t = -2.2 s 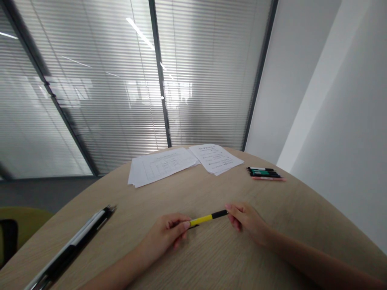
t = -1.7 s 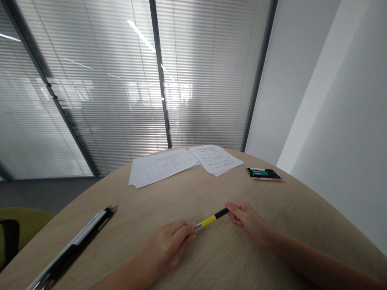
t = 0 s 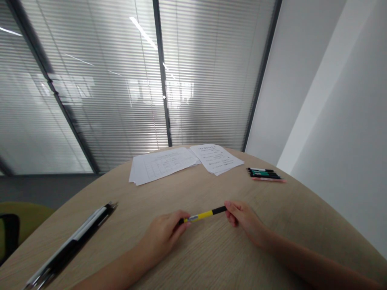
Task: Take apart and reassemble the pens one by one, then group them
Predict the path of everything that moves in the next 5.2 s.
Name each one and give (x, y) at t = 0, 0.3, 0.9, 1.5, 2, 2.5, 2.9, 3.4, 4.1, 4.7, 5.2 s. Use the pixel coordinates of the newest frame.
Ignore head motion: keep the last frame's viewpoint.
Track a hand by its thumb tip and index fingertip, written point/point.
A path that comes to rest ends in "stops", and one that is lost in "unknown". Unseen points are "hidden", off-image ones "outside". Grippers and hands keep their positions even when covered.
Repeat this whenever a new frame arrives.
yellow pen barrel: (204, 215) (203, 216) (204, 216) (198, 209) (183, 197) (179, 205) (197, 232) (183, 214) (185, 217) stops
black rubber pen grip: (219, 210) (219, 211) (220, 210) (213, 205) (199, 198) (190, 213) (209, 253) (194, 227) (196, 231) stops
thin ink refill: hidden hidden hidden (225, 203) (219, 198) (219, 195) (207, 215) (197, 208) (195, 209) (195, 206) (195, 206)
left hand: (188, 224)/(189, 228) (190, 228)/(190, 216) (192, 226)/(191, 222) (185, 205)/(183, 224) (172, 196)/(173, 201) (169, 195)/(172, 200) (188, 210)/(194, 212) (174, 200)/(180, 204) (179, 202)/(184, 205) stops
right hand: (224, 201)/(229, 220) (224, 201)/(229, 219) (225, 200)/(229, 219) (229, 197)/(229, 212) (229, 195)/(229, 206) (231, 195)/(233, 205) (220, 215)/(224, 219) (224, 208)/(225, 212) (225, 211)/(220, 209) (224, 213)/(221, 216) (225, 208)/(220, 209)

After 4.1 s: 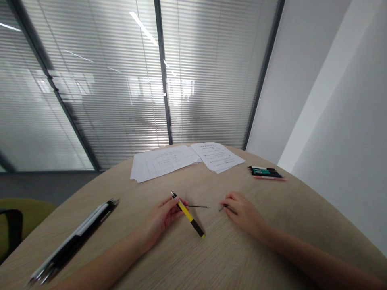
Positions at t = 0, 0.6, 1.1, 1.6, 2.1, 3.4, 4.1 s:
small metal spring: (222, 209) hidden hidden hidden (225, 201) stops
metal pen tip cone: hidden hidden hidden (227, 209) hidden (231, 199) (233, 197)
right hand: (226, 208)/(221, 207) (225, 210)/(222, 213) (226, 205)/(222, 206) (233, 203)/(222, 201) (230, 214)/(222, 214) (234, 198)/(229, 202) (235, 197)/(233, 197)

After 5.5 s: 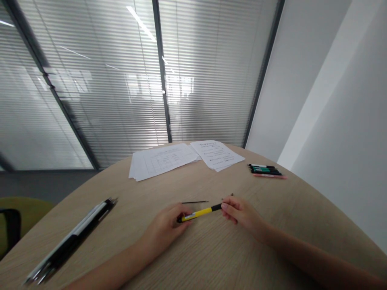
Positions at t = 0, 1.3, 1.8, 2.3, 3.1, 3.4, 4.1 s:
yellow pen barrel: (202, 213) (193, 197) (195, 201) (196, 202) (201, 216) (197, 209) (183, 202)
black rubber pen grip: (216, 207) (222, 199) stops
left hand: (188, 222)/(193, 217) (183, 205)/(182, 202) (184, 207)/(184, 203) (184, 207)/(185, 203) (187, 217)/(190, 211) (184, 205)/(183, 199) (173, 192)/(174, 188)
right hand: (219, 206)/(223, 212) (228, 201)/(225, 198) (230, 202)/(222, 199) (227, 202)/(217, 190) (220, 222)/(219, 223) (219, 225)/(217, 224) (219, 221)/(218, 225)

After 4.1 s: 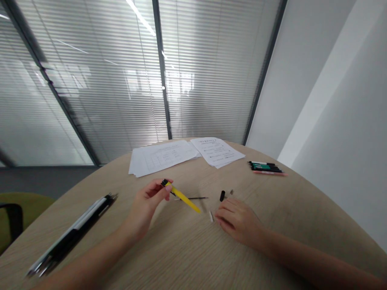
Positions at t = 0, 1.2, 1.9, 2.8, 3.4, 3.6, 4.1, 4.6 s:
yellow pen barrel: (183, 197) (186, 191) (195, 197) (205, 211) (192, 201) (188, 190) stops
small white plastic pen insert: (211, 216) (217, 208) (220, 204) hidden hidden hidden hidden hidden
left hand: (172, 188)/(173, 184) (172, 189)/(172, 187) (178, 194)/(179, 191) (192, 221)/(197, 217) (183, 210)/(188, 205) (178, 202)/(182, 198) stops
right hand: (219, 217)/(217, 221) (226, 210)/(223, 213) (227, 206)/(226, 211) (232, 216)/(229, 212) (234, 192)/(228, 182) (235, 190)/(229, 183) (211, 199)/(209, 201) unknown

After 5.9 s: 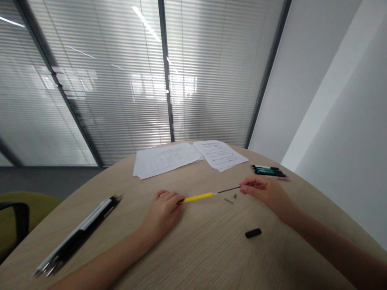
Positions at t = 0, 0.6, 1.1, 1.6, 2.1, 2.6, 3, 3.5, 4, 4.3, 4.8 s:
yellow pen barrel: (196, 198) (198, 198) (198, 198) (195, 196) (201, 204) (203, 208) (203, 207) (206, 210) (207, 215) (205, 217) (191, 195)
black rubber pen grip: (253, 233) (253, 233) (283, 270) (231, 186) (234, 185) (235, 194) (236, 193) (231, 200) (224, 212) (222, 215) (197, 184)
thin ink refill: (230, 189) (215, 192) (216, 192) (213, 185) (218, 193) (222, 201) (222, 198) hidden hidden hidden hidden
left hand: (180, 204)/(185, 201) (182, 206)/(187, 202) (182, 205)/(188, 202) (182, 205)/(187, 202) (191, 216)/(196, 215) (190, 218)/(196, 214) (190, 218)/(196, 214) (190, 221)/(197, 216) (191, 221)/(200, 217) (191, 220)/(200, 217) (187, 207)/(191, 205)
right hand: (241, 188)/(240, 188) (275, 245)/(252, 219) (276, 257)/(273, 259) (229, 189)/(226, 187) (236, 190)/(228, 184) (237, 196)/(232, 197) (238, 196)/(233, 197) (234, 202)/(228, 203) (227, 216)/(223, 214) (223, 218)/(218, 216) (232, 197)/(230, 196)

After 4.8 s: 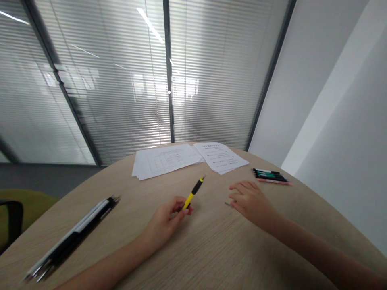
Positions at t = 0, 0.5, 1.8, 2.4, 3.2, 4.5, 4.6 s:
yellow pen barrel: (190, 198) (192, 206) (199, 214) stops
black rubber pen grip: (197, 187) (201, 199) (212, 209) stops
left hand: (187, 210)/(191, 209) (187, 213)/(190, 212) (188, 221)/(192, 219) stops
right hand: (233, 201)/(230, 200) (229, 202)/(228, 204) (242, 206)/(238, 211) (242, 204)/(239, 212) (242, 205)/(238, 210) (236, 207)/(229, 201) (237, 204)/(231, 205)

